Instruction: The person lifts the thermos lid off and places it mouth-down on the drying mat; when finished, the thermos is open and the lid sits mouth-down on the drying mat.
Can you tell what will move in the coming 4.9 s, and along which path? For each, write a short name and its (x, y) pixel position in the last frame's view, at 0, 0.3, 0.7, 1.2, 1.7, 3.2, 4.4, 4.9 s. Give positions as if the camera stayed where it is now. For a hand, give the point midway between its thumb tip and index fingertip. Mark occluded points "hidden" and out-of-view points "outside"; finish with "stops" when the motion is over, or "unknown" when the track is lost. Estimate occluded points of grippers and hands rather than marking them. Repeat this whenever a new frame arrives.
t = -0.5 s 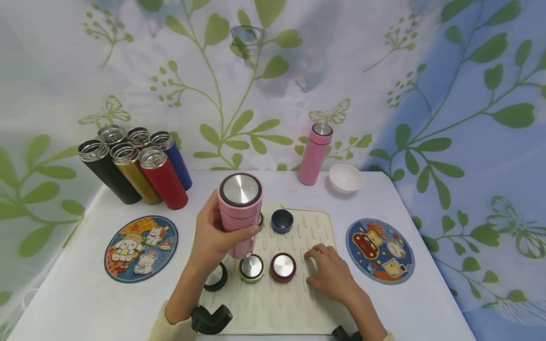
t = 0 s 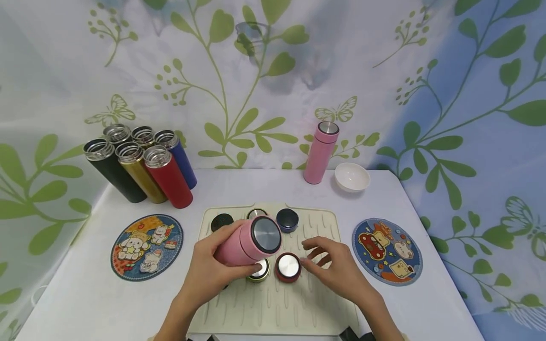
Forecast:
pink thermos body: (232, 248) (219, 274) (216, 277) (217, 264) (223, 266) (228, 257) (225, 257) (224, 260)
pink thermos lid with steel top: (261, 237) (269, 269) (270, 273) (275, 265) (273, 265) (279, 257) stops
left hand: (258, 246) (260, 272) (259, 276) (262, 266) (262, 267) (269, 257) stops
right hand: (304, 256) (291, 265) (270, 269) (271, 265) (268, 266) (276, 256) (273, 256) (281, 264)

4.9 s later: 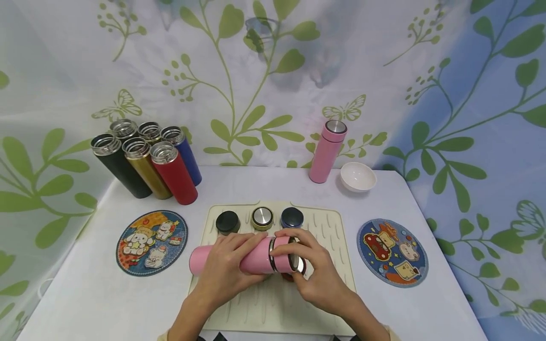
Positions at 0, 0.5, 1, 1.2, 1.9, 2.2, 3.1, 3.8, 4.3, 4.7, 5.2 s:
pink thermos body: (230, 259) (224, 257) (209, 254) (208, 255) (200, 252) (201, 250) (210, 203) (215, 175) (211, 160) stops
pink thermos lid with steel top: (285, 255) (317, 243) (318, 235) (319, 235) (320, 222) stops
left hand: (271, 256) (252, 253) (230, 249) (227, 250) (218, 248) (218, 246) (218, 198) (215, 160) (210, 147) (207, 146) (206, 152)
right hand: (288, 264) (321, 254) (315, 236) (318, 233) (322, 222) (324, 220) (326, 267) stops

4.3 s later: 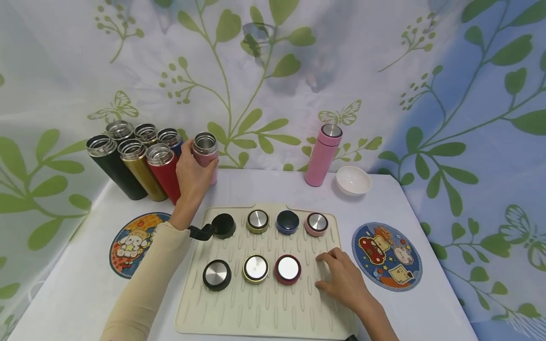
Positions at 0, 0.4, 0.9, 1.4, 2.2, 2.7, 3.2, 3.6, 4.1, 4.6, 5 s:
pink thermos lid with steel top: (330, 134) (330, 134) (330, 134) (330, 134) (330, 134) (330, 134) (330, 134) (330, 134) (330, 134) (331, 134) (324, 146)
left hand: (206, 149) (203, 148) (202, 154) (198, 153) (193, 158) (200, 171) (248, 169) (288, 165) (318, 154) (329, 146) (326, 154)

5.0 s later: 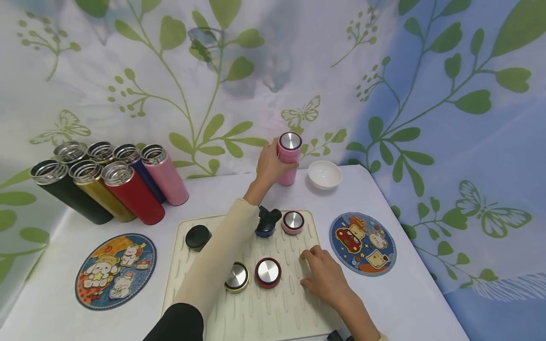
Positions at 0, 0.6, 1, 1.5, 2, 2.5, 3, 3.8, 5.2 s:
pink thermos body: (288, 169) (281, 168) (266, 185) (232, 224) (224, 257) (204, 278) (192, 289) (214, 274) (221, 272)
pink thermos lid with steel top: (290, 144) (274, 151) (258, 153) (229, 195) (250, 252) (257, 277) (242, 291) (259, 267) (269, 266)
left hand: (293, 152) (283, 157) (270, 166) (242, 207) (245, 253) (248, 276) (235, 288) (220, 274) (229, 272)
right hand: (304, 272) (304, 271) (303, 270) (302, 271) (283, 264) (254, 278) (237, 292) (255, 267) (260, 265)

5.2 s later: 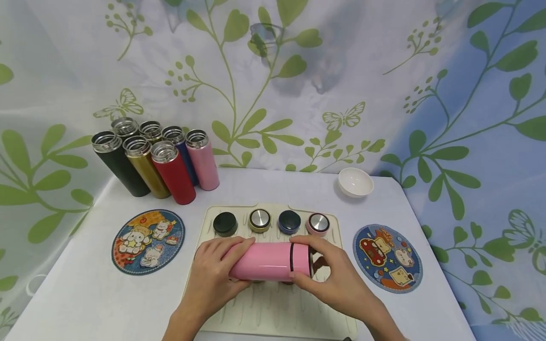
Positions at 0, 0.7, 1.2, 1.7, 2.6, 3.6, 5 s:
pink thermos body: (248, 260) (252, 258) (240, 247) (184, 204) (195, 176) (199, 175) (199, 171)
pink thermos lid with steel top: (301, 261) (301, 257) (321, 246) (324, 257) (320, 257) (320, 257) (319, 262)
left hand: (258, 261) (259, 259) (240, 249) (191, 206) (197, 178) (201, 178) (200, 184)
right hand: (292, 259) (296, 250) (316, 248) (325, 257) (321, 257) (320, 257) (319, 262)

